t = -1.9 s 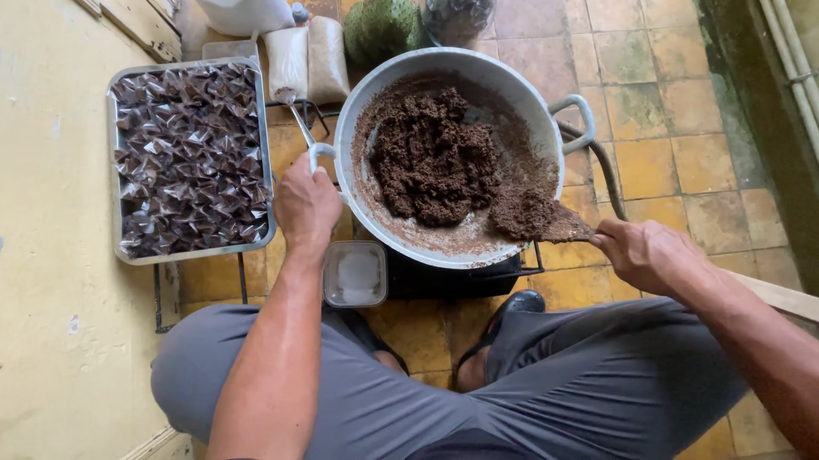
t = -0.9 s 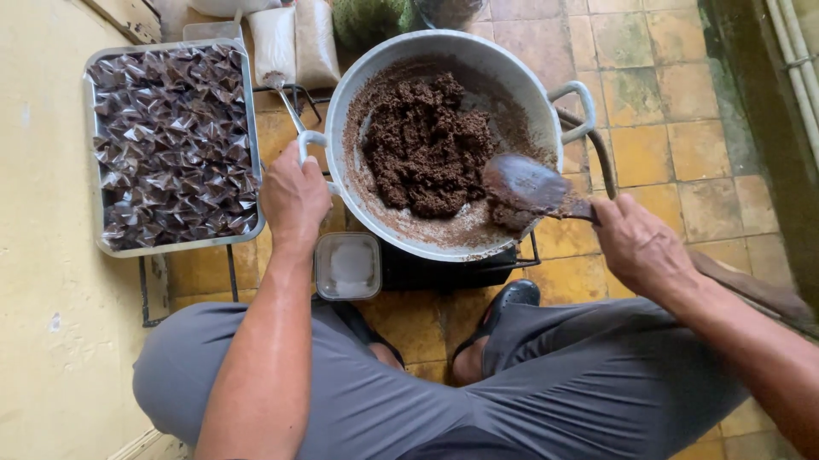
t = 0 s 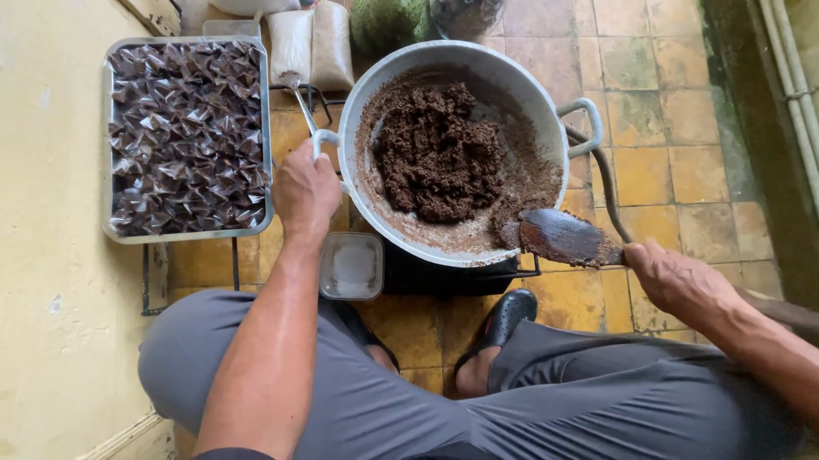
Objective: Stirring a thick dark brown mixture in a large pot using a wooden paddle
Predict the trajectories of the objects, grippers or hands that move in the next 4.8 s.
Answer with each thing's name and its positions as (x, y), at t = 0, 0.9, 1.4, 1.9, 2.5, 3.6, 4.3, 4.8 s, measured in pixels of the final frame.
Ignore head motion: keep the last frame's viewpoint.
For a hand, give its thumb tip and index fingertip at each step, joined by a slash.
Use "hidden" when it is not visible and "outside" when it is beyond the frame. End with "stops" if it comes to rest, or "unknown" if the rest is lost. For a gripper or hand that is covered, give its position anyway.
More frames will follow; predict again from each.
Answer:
long wooden paddle: (609, 252) (598, 206) (536, 197) (517, 206) (537, 192) (474, 187) (451, 152) (481, 162)
thick dark brown mixture: (436, 153) (436, 153) (430, 151) (438, 149) (437, 147) (438, 132) (436, 144) (438, 150)
left hand: (315, 157)/(324, 165) (321, 156)/(326, 138) (323, 155)/(334, 151) (322, 155)/(337, 148) (325, 157)/(319, 137) (322, 155)/(324, 144) stops
right hand: (634, 265)/(637, 256) (630, 209)/(639, 227) (558, 217)/(551, 200) (551, 196)/(531, 194) (583, 177)/(567, 175) (501, 199)/(495, 192) (467, 161)/(476, 166) (503, 169)/(501, 174)

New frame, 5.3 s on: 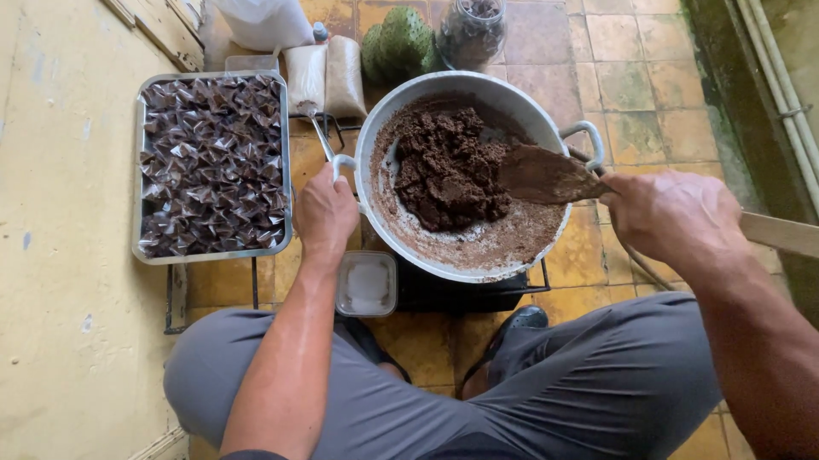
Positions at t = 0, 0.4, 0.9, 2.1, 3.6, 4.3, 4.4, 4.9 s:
long wooden paddle: (589, 185) (554, 186) (516, 149) (527, 185) (519, 185) (498, 183) (497, 185) (517, 189)
thick dark brown mixture: (448, 169) (447, 165) (434, 162) (429, 164) stops
right hand: (616, 191)/(630, 208) (576, 184)/(578, 202) (542, 161)/(539, 159) (555, 184)/(564, 199) (530, 194)/(538, 201) (528, 201)/(522, 180) (528, 201)/(521, 179) (551, 196)/(548, 195)

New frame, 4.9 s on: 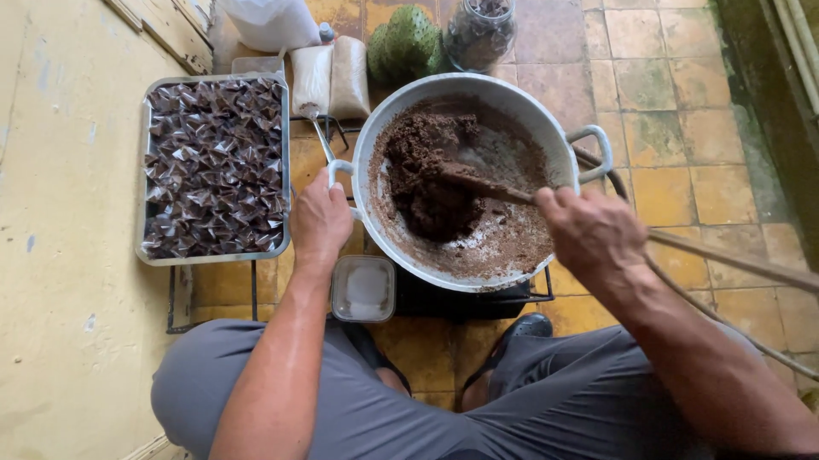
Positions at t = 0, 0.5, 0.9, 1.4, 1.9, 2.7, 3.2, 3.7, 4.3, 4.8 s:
long wooden paddle: (525, 197) (561, 140) (507, 120) (498, 166) (515, 160) (460, 161) (534, 166) (544, 187) (552, 212) (510, 137)
thick dark brown mixture: (433, 176) (436, 178) (435, 178) (430, 193) (431, 187) (435, 194) (442, 193) (438, 190) (443, 185) (432, 170)
right hand: (560, 205)/(558, 204) (586, 147)/(594, 154) (527, 121)/(535, 116) (534, 169)/(525, 159) (534, 169)/(548, 178) (476, 167)/(486, 185) (550, 170)/(563, 186) (559, 189)/(567, 197) (562, 221)/(582, 228) (528, 150)/(540, 144)

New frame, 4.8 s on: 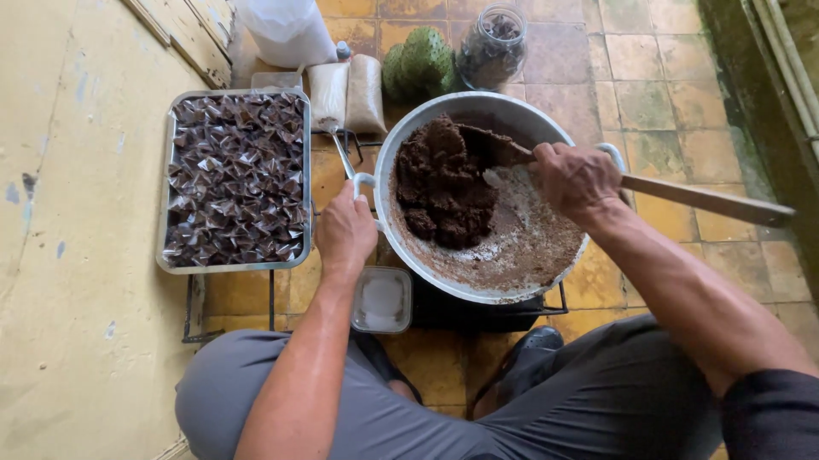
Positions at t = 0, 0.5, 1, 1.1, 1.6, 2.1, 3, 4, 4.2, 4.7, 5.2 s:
long wooden paddle: (522, 153) (518, 182) (496, 164) (492, 179) (549, 155) (515, 179) (524, 165) (541, 188) (527, 219) (571, 199) (501, 164)
thick dark brown mixture: (444, 184) (442, 196) (443, 198) (443, 201) (449, 191) (452, 197) (446, 185) (443, 201) (444, 195) (451, 196) (460, 201)
right hand: (539, 167)/(551, 161) (560, 182)/(559, 176) (514, 161)/(518, 175) (506, 181)/(514, 199) (570, 158)/(567, 169) (532, 187)/(544, 188) (536, 177)/(549, 178) (560, 186)/(568, 200) (542, 222)/(548, 235) (592, 201)/(601, 226) (513, 173)/(519, 182)

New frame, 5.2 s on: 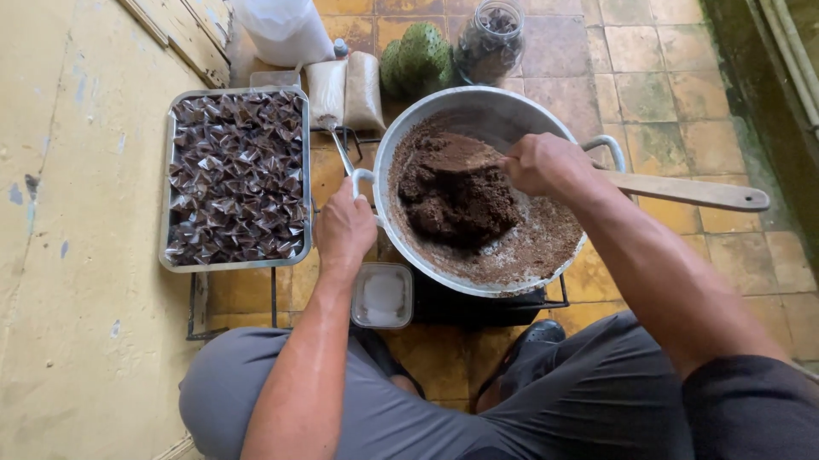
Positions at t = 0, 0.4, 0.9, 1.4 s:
long wooden paddle: (496, 160) (536, 174) (523, 210) (481, 170)
left hand: (353, 199)/(358, 182) (355, 201)/(359, 185) (355, 198)/(350, 182) (354, 203)/(342, 179)
right hand: (508, 169)/(514, 178) (556, 171)/(573, 190) (533, 217)/(550, 221) (488, 168)/(512, 191)

